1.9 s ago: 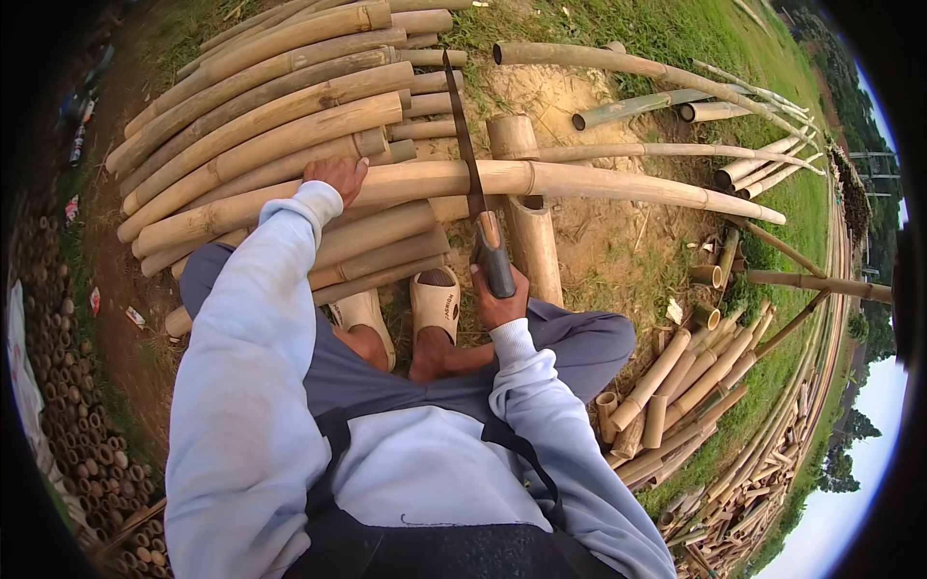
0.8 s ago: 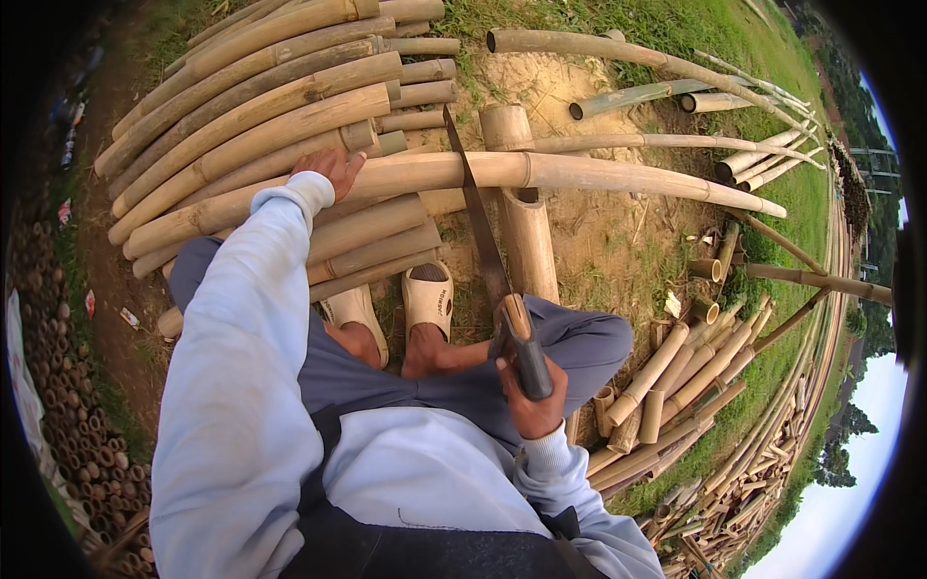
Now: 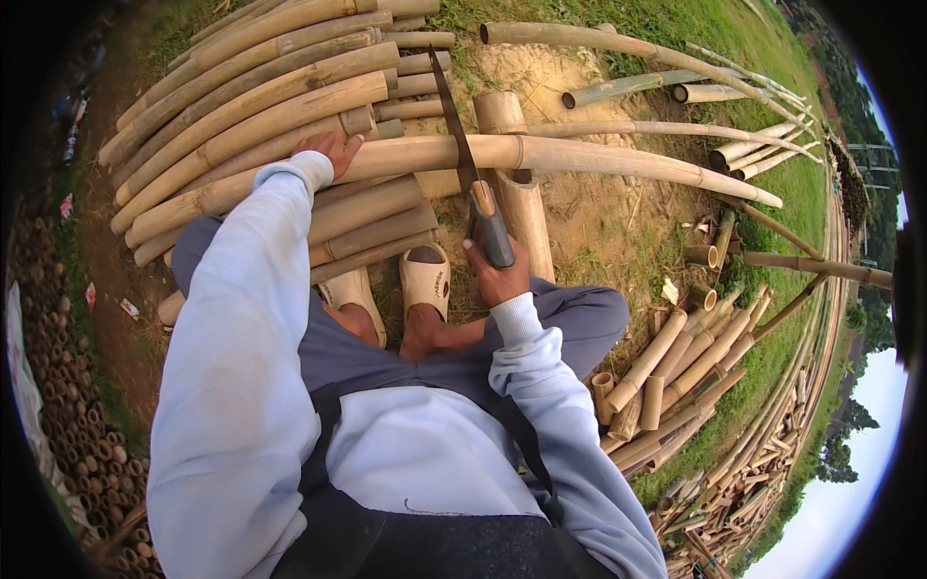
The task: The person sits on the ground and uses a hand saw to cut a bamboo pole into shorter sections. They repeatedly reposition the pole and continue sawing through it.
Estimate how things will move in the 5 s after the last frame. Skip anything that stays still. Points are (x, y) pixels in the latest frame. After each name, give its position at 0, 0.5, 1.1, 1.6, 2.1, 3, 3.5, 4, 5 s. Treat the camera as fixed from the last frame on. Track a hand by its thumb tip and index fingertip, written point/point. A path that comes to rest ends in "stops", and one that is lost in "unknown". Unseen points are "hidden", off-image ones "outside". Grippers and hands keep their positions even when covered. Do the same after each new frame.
hand saw: (468, 171) (467, 162) (466, 163) (472, 163) (472, 193) (484, 262) (476, 257) (480, 252) (468, 204)
left hand: (360, 139)/(337, 149) (360, 142)/(339, 148) (360, 137)/(336, 148) (366, 139)/(343, 148) (366, 141)/(342, 151) (354, 147)/(331, 150) (353, 148)/(332, 150) (352, 158)/(351, 155) (383, 169)/(350, 159)
right hand: (470, 253)/(479, 257) (464, 235)/(472, 238) (460, 234)/(471, 235) (464, 231)/(475, 235) (470, 280)/(476, 277) (490, 351)/(498, 334) (480, 346)/(488, 324) (484, 340)/(492, 331) (476, 286)/(484, 280)

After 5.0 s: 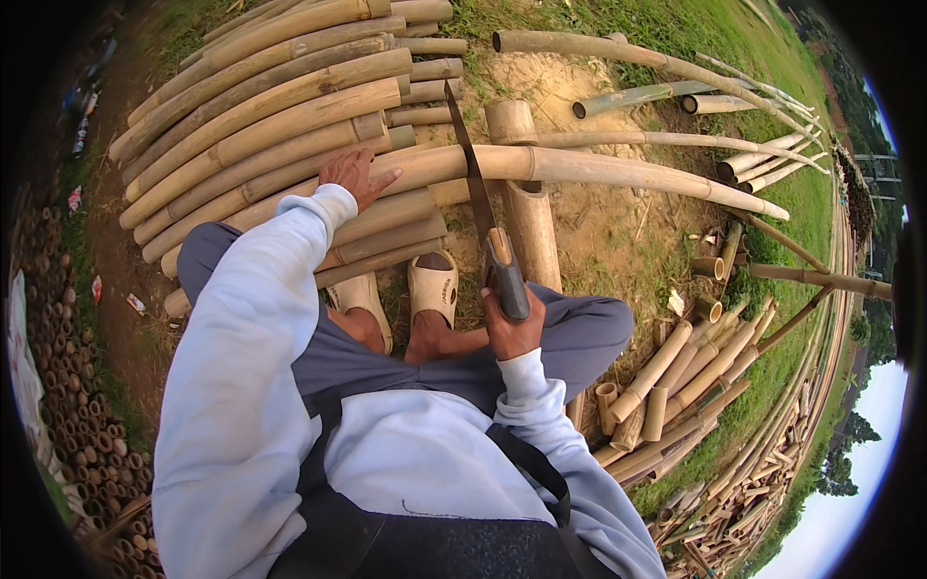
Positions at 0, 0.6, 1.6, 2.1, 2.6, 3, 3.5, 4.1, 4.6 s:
hand saw: (481, 210) (489, 242) (482, 187) (476, 192) (482, 215) (481, 207) (474, 178) (486, 214) (585, 187)
long thick bamboo pole: (514, 164) (520, 163) (523, 161) (522, 165) (525, 164) (550, 178) (625, 170) stops
grey-green bamboo section: hidden hidden hidden hidden hidden hidden (355, 204) (324, 182) (262, 93)
left hand: (397, 172)/(364, 161) (404, 163)/(367, 178) (410, 193)/(377, 162) (413, 194)/(378, 180) (401, 203)/(378, 175) (404, 220)/(384, 194) (401, 211)/(384, 186) (386, 184)/(370, 156) (345, 81)/(330, 46)
right hand: (487, 292)/(494, 286) (495, 324)/(504, 317) (484, 269)/(493, 262) (480, 274)/(490, 273) (488, 294)/(496, 290) (480, 290)/(492, 290) (484, 265)/(494, 267) (498, 310)/(505, 302) (562, 300)/(566, 302)

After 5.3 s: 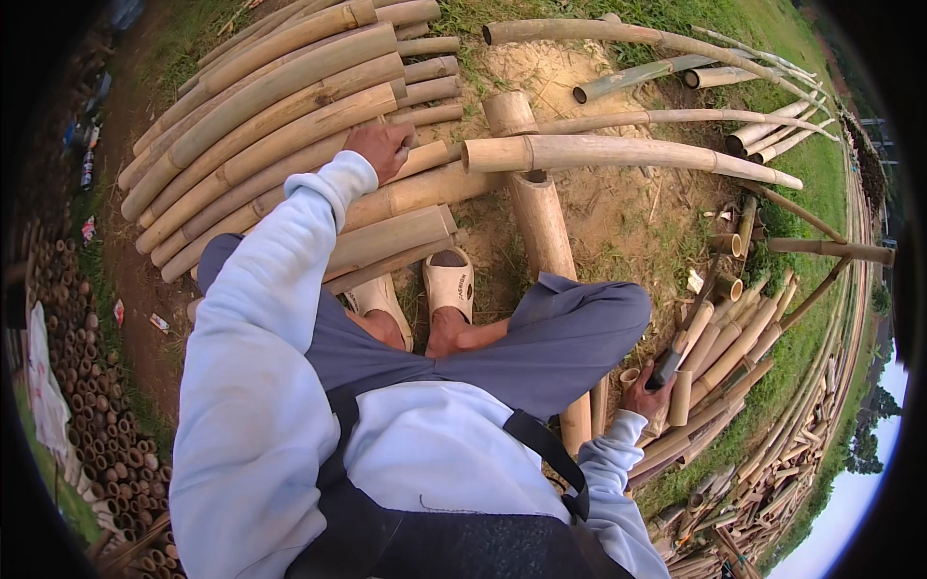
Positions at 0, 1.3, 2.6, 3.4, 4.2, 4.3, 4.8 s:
pale olive bamboo section: (362, 246) (281, 276) (339, 259) (265, 51) outside outside outside
brown bamboo section: hidden (301, 289) (368, 278) (281, 81) (256, 78) stops
left hand: (405, 152)/(403, 139) (210, 309)/(209, 324) (203, 323)/(210, 325) (112, 170)/(117, 175) (235, 277)/(210, 263) (241, 298)/(214, 297) (263, 306)/(263, 327)
right hand: (650, 361)/(658, 363) (454, 216)/(475, 201) (460, 201)/(458, 207) outside outside (415, 21)/(407, 21) (416, 264)/(421, 220)

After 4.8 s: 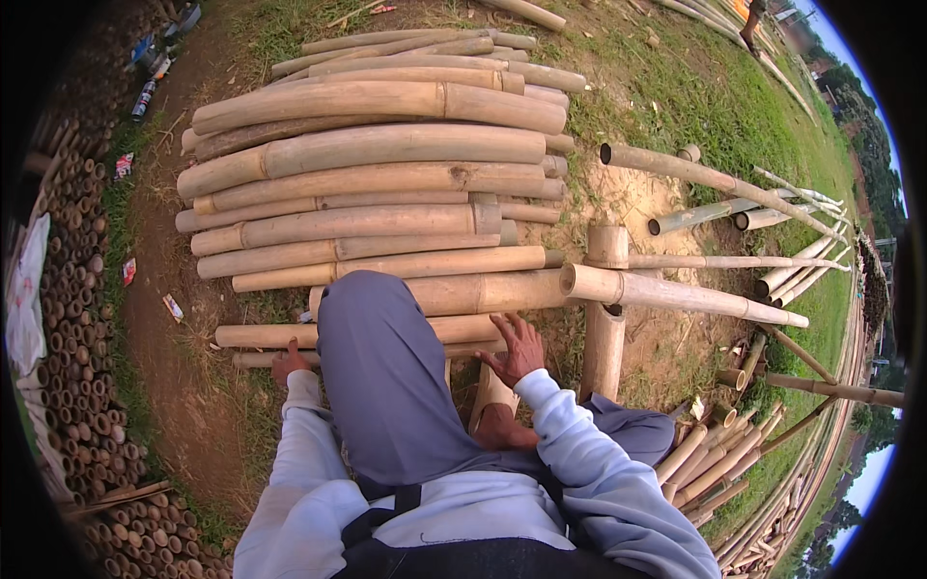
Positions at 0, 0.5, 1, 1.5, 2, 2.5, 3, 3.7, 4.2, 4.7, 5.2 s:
long thick bamboo pole: (684, 297) (684, 297) (684, 297) (684, 297) (684, 297) (684, 297) (684, 297) (684, 297) (684, 297) (708, 302) (720, 304)
light tan bamboo section: (362, 333) (347, 326) (335, 251) (388, 134) (453, 56) (535, 18) stops
thin bamboo measuring stick: (369, 356) (369, 356) (369, 356) (369, 356) (357, 338) (348, 333) (348, 332) (416, 343) (444, 350) stops
left hand: (292, 334)/(282, 352) (305, 327)/(288, 354) (309, 242)/(282, 240) (292, 94)/(292, 93) (273, 313)/(252, 300) (314, 334)/(319, 353) (319, 316)/(327, 322) (299, 306)/(305, 306) (376, 279)/(375, 256) (565, 287)/(567, 247) (533, 281)/(535, 246)
right hand: (480, 354)/(497, 314) (484, 333)/(477, 311) (467, 346)/(482, 310) (526, 262)/(554, 221) (553, 102)/(558, 55) (485, 297)/(481, 275) (481, 351)/(482, 333) (488, 360)/(491, 333) (590, 330)/(596, 321) (633, 340)/(650, 331) (627, 335)/(643, 331)

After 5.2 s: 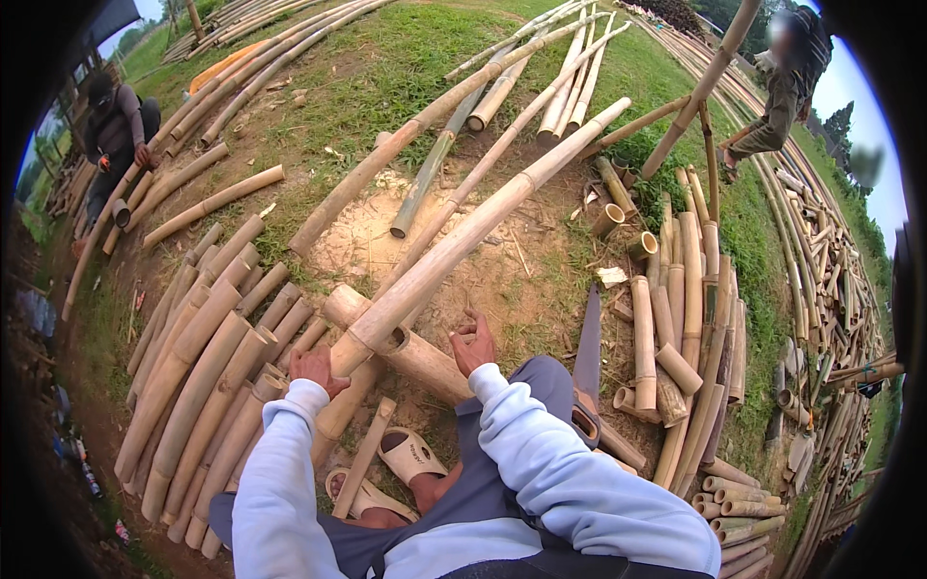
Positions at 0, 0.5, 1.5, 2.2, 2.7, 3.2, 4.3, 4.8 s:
long thick bamboo pole: (481, 220) (411, 276) (390, 338) (329, 379) (305, 424) (305, 424) (305, 424) (305, 407)
thin bamboo measuring stick: (359, 466) (359, 466) (359, 466) (359, 466) (369, 476) (299, 508) (291, 448) (305, 439)
left hand: (342, 385)/(320, 362) (211, 489)/(190, 464) (230, 541)/(225, 533) (263, 549)/(250, 533) (306, 550)/(283, 565) (273, 533)/(282, 537) (268, 477)/(287, 467) (278, 465)/(272, 462)
right hand: (448, 334)/(463, 312) (445, 291)/(459, 289) (419, 301)/(437, 307) (437, 255)/(452, 261) (395, 439)/(375, 426) (362, 424)/(343, 414) (363, 341)/(341, 327) (370, 353)/(350, 337)

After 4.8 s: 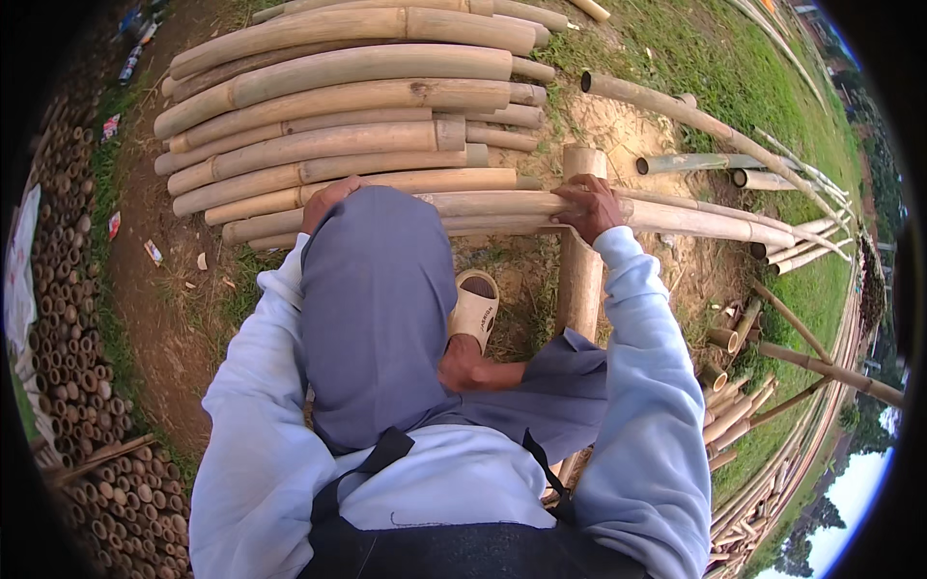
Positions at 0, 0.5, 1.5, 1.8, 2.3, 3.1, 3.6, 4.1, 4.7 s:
hand saw: (670, 385) (670, 385) (670, 385) (670, 385) (670, 385) (661, 426) (653, 305) (599, 275) (591, 294)
long thick bamboo pole: (536, 214) (561, 212) (589, 215) (602, 220) (614, 223) (595, 219) (582, 216) (590, 215) (581, 210)
thin bamboo measuring stick: (420, 206) (432, 212) (386, 189) (383, 189) (428, 174) (391, 179) (385, 182) (385, 185) (385, 193)
left hand: (378, 202)/(371, 192) (430, 242)/(431, 194) (436, 188)/(443, 121) (456, 228)/(455, 167) (461, 214)/(467, 160) (474, 212)/(468, 180) (474, 211)/(471, 176) (474, 214)/(469, 183) (472, 216)/(469, 184)
right hand: (560, 220)/(561, 191) (558, 233)/(560, 196) (464, 209)/(464, 166) (483, 218)/(494, 166) (619, 417)/(634, 416) (618, 444)/(626, 450) (600, 382)/(608, 380) (542, 347)/(552, 352) (545, 384)/(554, 370)

